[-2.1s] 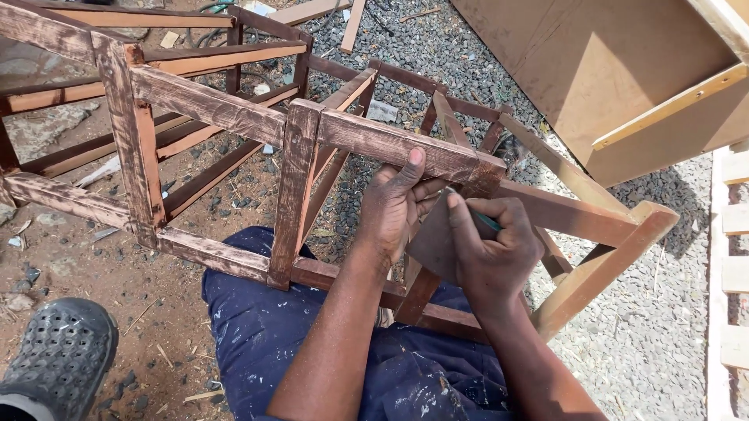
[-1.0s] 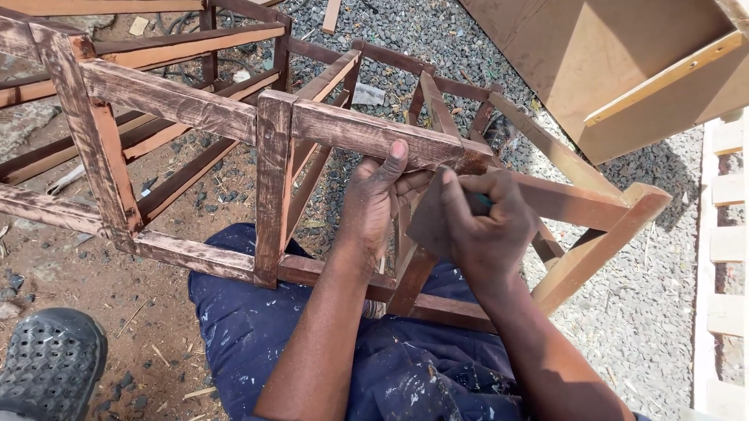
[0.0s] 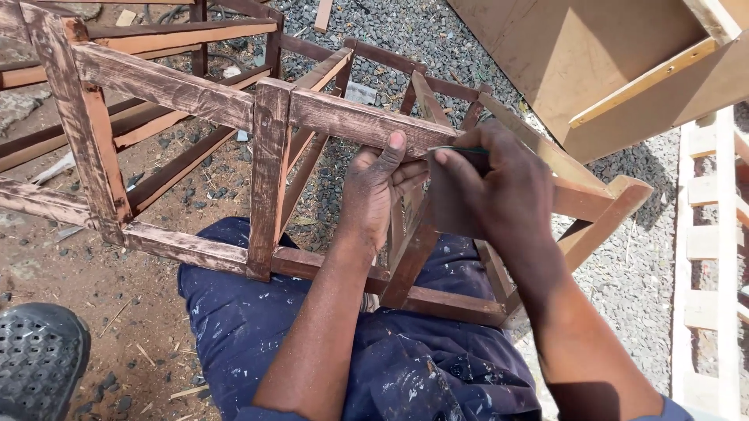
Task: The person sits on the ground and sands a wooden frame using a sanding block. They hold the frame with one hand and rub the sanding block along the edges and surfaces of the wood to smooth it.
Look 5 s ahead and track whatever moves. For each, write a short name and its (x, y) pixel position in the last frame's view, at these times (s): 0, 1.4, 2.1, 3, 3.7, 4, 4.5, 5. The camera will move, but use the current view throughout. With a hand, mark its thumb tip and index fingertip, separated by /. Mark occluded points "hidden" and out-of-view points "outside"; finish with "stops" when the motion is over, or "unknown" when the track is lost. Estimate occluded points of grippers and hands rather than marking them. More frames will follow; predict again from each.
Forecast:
folded brown sandpaper with green backing: (454, 195) (451, 167) (483, 175) hidden (500, 227) (567, 207) (464, 161) (461, 164)
left hand: (396, 140)/(403, 144) (395, 141)/(410, 148) (397, 139)/(416, 144) (395, 142)/(403, 150) (448, 187)/(450, 168) (468, 174)/(479, 139) (433, 173)/(400, 129) (438, 169)/(402, 140)
right hand: (442, 156)/(459, 147) (430, 162)/(451, 150) (450, 152)/(475, 147) (433, 213)/(447, 217) (508, 200)/(540, 177) (567, 192)/(579, 171) (464, 174)/(456, 131) (482, 176)/(459, 131)

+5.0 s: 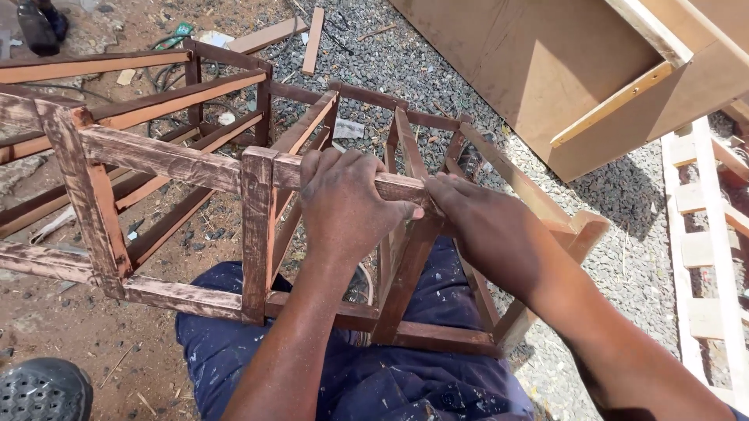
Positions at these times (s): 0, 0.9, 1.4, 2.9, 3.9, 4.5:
folded brown sandpaper with green backing: (438, 210) (454, 204) (450, 206) (435, 217) (442, 204) (424, 191)
right hand: (458, 222)/(433, 180) (481, 215)/(452, 180) (475, 230)/(444, 186) (447, 221)/(431, 178) (415, 156)/(432, 154) (408, 151)/(422, 153)

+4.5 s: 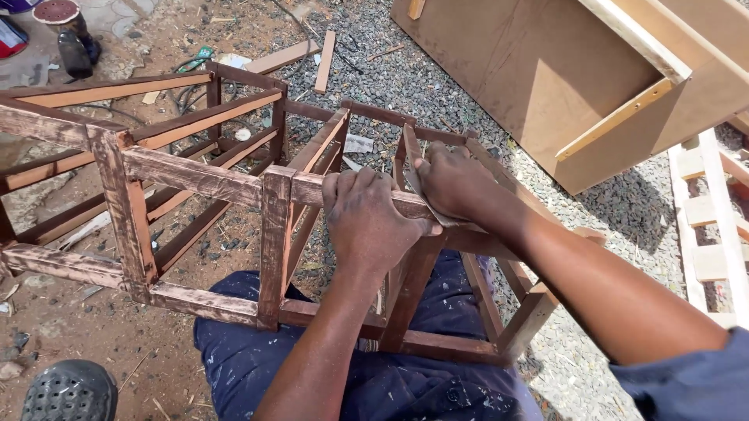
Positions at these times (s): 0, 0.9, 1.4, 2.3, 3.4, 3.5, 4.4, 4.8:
folded brown sandpaper with green backing: (433, 203) (421, 189) (414, 182) (445, 206) (447, 211) (445, 209) (497, 211) (462, 230)
left hand: (432, 228)/(397, 202) (435, 229)/(395, 201) (441, 232)/(394, 201) (438, 232)/(384, 175) (436, 231)/(387, 183) (435, 229)/(383, 185) (423, 224)/(395, 188) (427, 217)/(393, 194)
right hand: (418, 166)/(431, 168) (407, 153)/(418, 151) (404, 161)/(417, 153) (414, 176)/(424, 176) (426, 160)/(446, 154) (429, 168)/(449, 155) (485, 202)/(473, 193) (461, 238)/(444, 205)

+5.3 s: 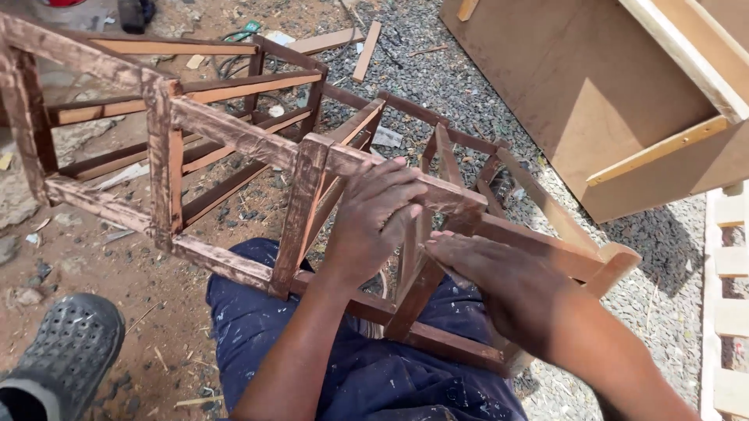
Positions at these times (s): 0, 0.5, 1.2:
brown wooden frame with sanded rails: (297, 213) (279, 197) (275, 211)
folded brown sandpaper with green backing: (454, 271) (285, 300) (260, 317)
left hand: (416, 211)/(427, 192) (184, 281)/(194, 265) (301, 299)/(348, 258)
right hand: (498, 302)/(446, 250) (290, 285)/(275, 261) (318, 366)/(310, 274)

